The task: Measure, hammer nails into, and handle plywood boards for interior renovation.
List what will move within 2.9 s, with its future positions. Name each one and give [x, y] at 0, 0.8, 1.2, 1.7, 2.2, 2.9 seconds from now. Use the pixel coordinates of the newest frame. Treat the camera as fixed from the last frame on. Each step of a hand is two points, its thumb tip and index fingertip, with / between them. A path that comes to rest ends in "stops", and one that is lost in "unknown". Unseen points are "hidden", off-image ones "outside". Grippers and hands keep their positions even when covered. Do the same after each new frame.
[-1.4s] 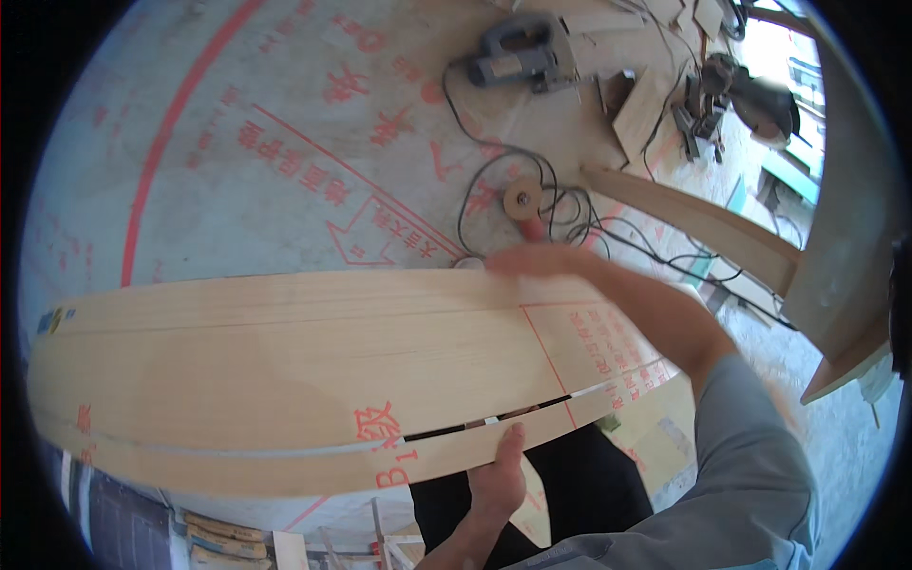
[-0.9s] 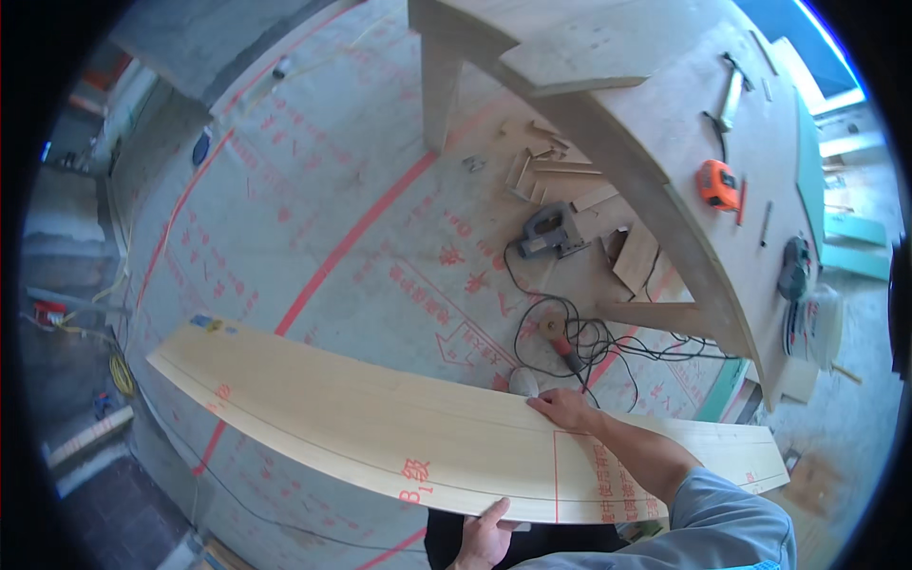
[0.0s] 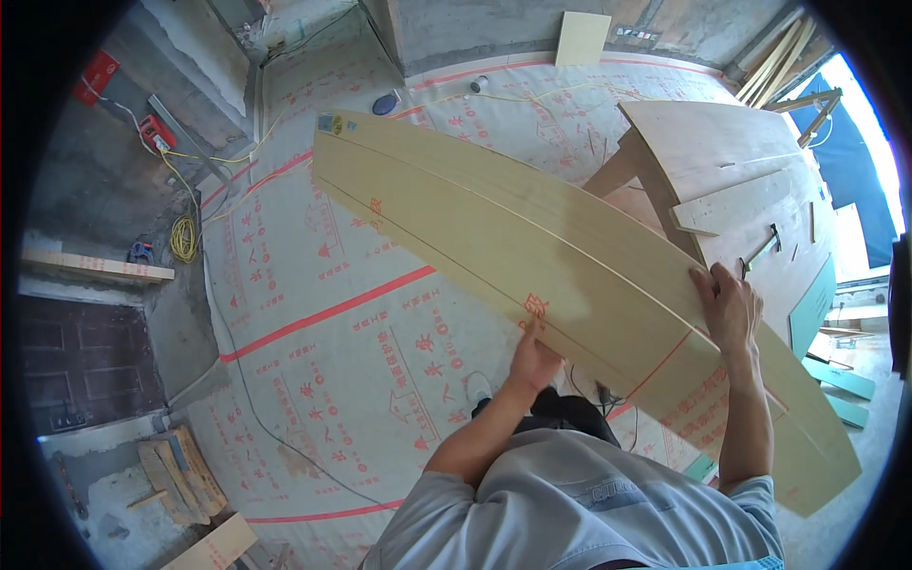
long plywood boards with red print: [584, 278] [595, 330] [569, 355] [516, 338] [526, 324] [514, 340]
left hand: [532, 316]/[556, 305] [478, 334]/[499, 321] [512, 360]/[520, 351] [526, 358]/[516, 349] [532, 336]/[517, 335] [520, 344]/[498, 347]
right hand: [697, 273]/[711, 286] [624, 254]/[636, 268] [610, 304]/[616, 318] [574, 338]/[570, 360] [612, 306]/[616, 313] [627, 313]/[632, 309]

